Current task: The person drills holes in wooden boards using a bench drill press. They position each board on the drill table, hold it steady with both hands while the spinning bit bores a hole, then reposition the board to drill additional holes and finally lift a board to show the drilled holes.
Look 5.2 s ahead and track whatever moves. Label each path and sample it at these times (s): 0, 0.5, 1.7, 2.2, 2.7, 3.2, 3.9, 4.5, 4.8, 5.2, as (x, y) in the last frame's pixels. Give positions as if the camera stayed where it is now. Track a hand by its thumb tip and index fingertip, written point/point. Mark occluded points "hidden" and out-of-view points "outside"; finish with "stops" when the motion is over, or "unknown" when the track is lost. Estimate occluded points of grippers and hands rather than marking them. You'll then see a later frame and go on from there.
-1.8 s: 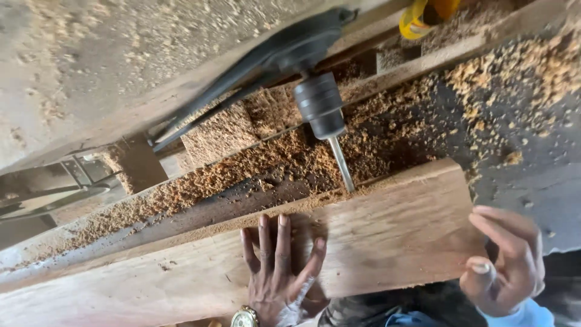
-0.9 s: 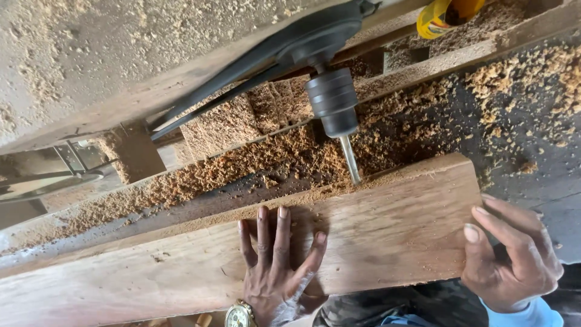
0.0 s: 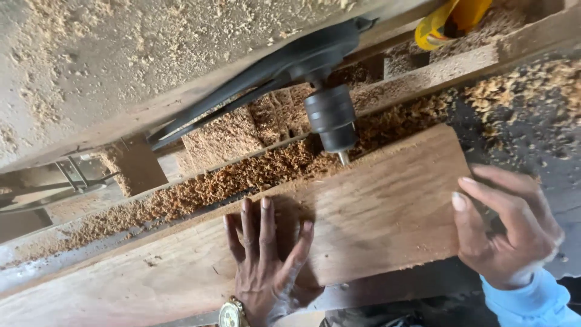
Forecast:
long light wooden board: (174, 285) (174, 301) outside outside (175, 291) (179, 258) (185, 221) (187, 228) (193, 234) (182, 280)
left hand: (317, 261)/(309, 224) (335, 287)/(311, 217) (352, 312)/(324, 258) (340, 319)/(319, 255) (338, 323)/(319, 260) (357, 254)/(354, 228) (278, 246)/(271, 238) (270, 248)/(266, 243) (293, 274)/(246, 235) outside/(297, 256)
right hand: (464, 192)/(473, 185) (470, 174)/(473, 167) (407, 204)/(415, 177) (413, 226)/(422, 192) (416, 238)/(426, 209) (423, 248)/(441, 224) (428, 261)/(422, 249) (435, 259)/(430, 250) (433, 251)/(442, 242) (410, 312)/(391, 232)

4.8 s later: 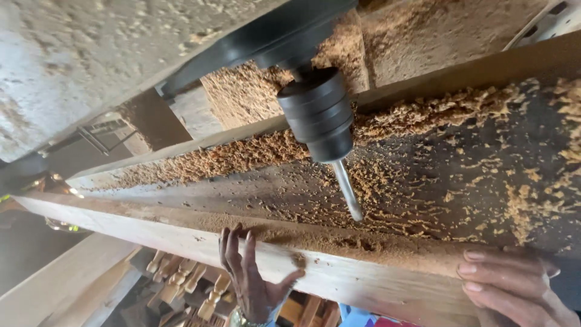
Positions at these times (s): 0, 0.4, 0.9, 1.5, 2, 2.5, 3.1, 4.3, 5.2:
long light wooden board: (198, 242) (187, 285) (191, 263) (177, 250) (183, 240) (181, 240) (179, 243) (179, 249) (173, 263)
left hand: (299, 274)/(253, 235) (325, 314)/(299, 266) (310, 280)/(317, 260) (319, 258)/(320, 251) (309, 259)/(316, 243) (327, 249)/(309, 236) (324, 252)/(312, 237) (304, 254)/(312, 237) (307, 239)/(308, 230)
right hand: (459, 285)/(471, 284) outside/(387, 292) (391, 326)/(362, 291) outside/(366, 287) (401, 300)/(372, 270) (399, 289)/(367, 263) (398, 295)/(367, 261) (397, 301)/(367, 267) outside/(359, 275)

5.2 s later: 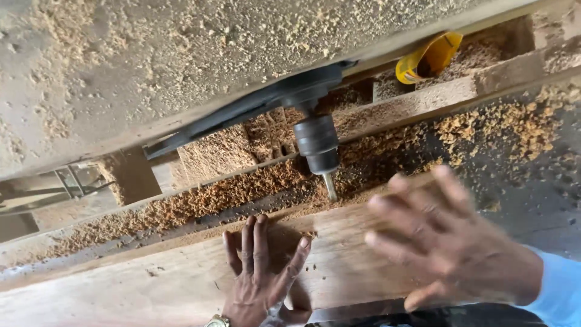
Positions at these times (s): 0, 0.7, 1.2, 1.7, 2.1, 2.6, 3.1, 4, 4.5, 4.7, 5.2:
long light wooden board: (171, 292) (174, 300) (177, 270) (184, 255) (170, 256) (169, 255) (164, 253) (154, 244) (152, 270) (157, 269) (164, 266)
left hand: (288, 276)/(305, 246) (330, 323)/(307, 234) (310, 278)/(306, 250) (304, 272)/(305, 251) (301, 255)/(302, 236) (297, 252)/(301, 232) (289, 256)/(297, 227) (281, 242)/(289, 212) (318, 292)/(293, 213) (317, 299)/(293, 224) (297, 268)/(301, 247)
right hand: (403, 314)/(373, 239) (422, 203)/(417, 188) (425, 228)/(425, 217) (427, 219)/(426, 209) (430, 197)/(426, 192) (426, 185)/(427, 176) (430, 170)/(429, 166) (438, 140)/(432, 136) (415, 174)/(412, 153) (414, 187)/(416, 173) (423, 215)/(422, 209)

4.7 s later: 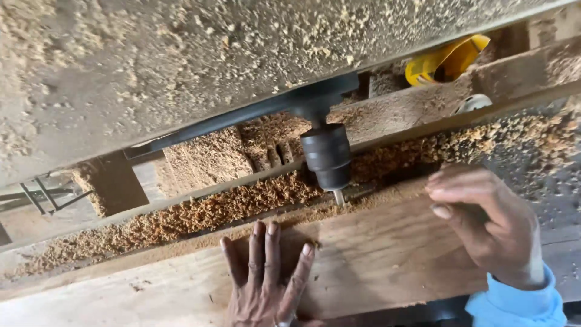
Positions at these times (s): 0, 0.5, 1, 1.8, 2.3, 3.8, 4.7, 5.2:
long light wooden board: (163, 304) (169, 295) (181, 286) (184, 285) (197, 280) (162, 296) (169, 309) (180, 303)
left hand: (332, 324)/(306, 247) (306, 286)/(311, 266) (315, 283)/(313, 272) (314, 294)/(300, 274) (311, 292)/(309, 278) (302, 285)/(307, 264) (308, 303)/(311, 267) (304, 297)/(317, 269)
right hand: (433, 208)/(437, 195) (439, 234)/(440, 230) (435, 244)/(437, 240) (432, 247)/(437, 243) (441, 246)/(441, 238) (436, 236)/(430, 228) (416, 248)/(419, 227) (419, 250)/(420, 233)

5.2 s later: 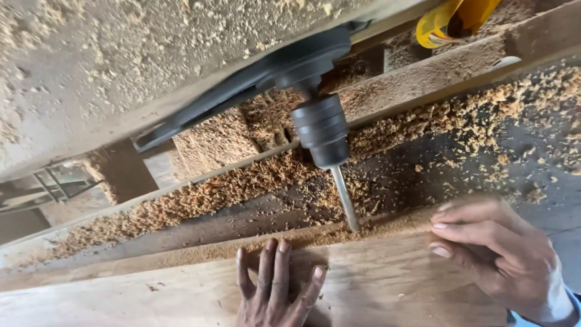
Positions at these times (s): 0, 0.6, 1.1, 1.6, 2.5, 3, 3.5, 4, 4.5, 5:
long light wooden board: (174, 304) (163, 307) (170, 305) (168, 305) (159, 311) (157, 314) (150, 321) outside outside (159, 312)
left hand: (308, 295)/(320, 267) (306, 292)/(314, 259) (329, 304)/(315, 256) (327, 308)/(311, 255) (318, 292)/(308, 256) (320, 298)/(307, 257) outside/(303, 246) outside/(299, 247) outside/(306, 266) (324, 311)/(316, 268)
right hand: (436, 249)/(436, 230) (437, 233)/(432, 216) (499, 286)/(506, 255) (500, 275)/(493, 263) (501, 256)/(495, 252) (510, 259)/(504, 255) (526, 244)/(516, 237) (519, 234)/(513, 225) (431, 217)/(438, 181) (441, 234)/(445, 205)

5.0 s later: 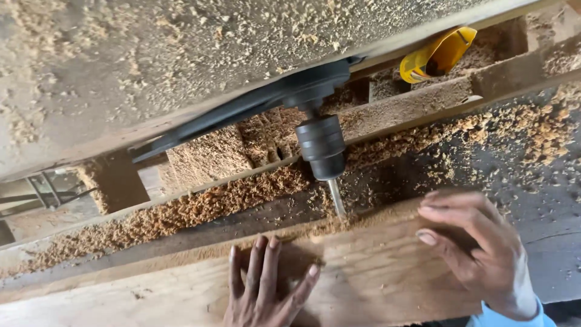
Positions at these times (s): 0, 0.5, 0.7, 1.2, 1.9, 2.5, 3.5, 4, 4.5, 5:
long light wooden board: (163, 309) (177, 285) (182, 283) (168, 280) (160, 294) (153, 301) (152, 304) (154, 303) outside outside
left hand: (317, 315)/(313, 270) (311, 288)/(312, 272) (309, 291)/(292, 269) (305, 276)/(308, 263) (296, 286)/(308, 258) (304, 296)/(306, 257) (302, 292)/(307, 254) (304, 288)/(307, 249) outside/(301, 251) outside/(312, 277)
right hand: (422, 238)/(425, 213) (417, 248)/(422, 227) (414, 241)/(420, 223) (411, 229)/(415, 212) (462, 286)/(475, 244) (537, 316)/(498, 266) (523, 281)/(512, 255) (558, 271)/(537, 238) (482, 229)/(493, 203) (411, 233)/(414, 208)

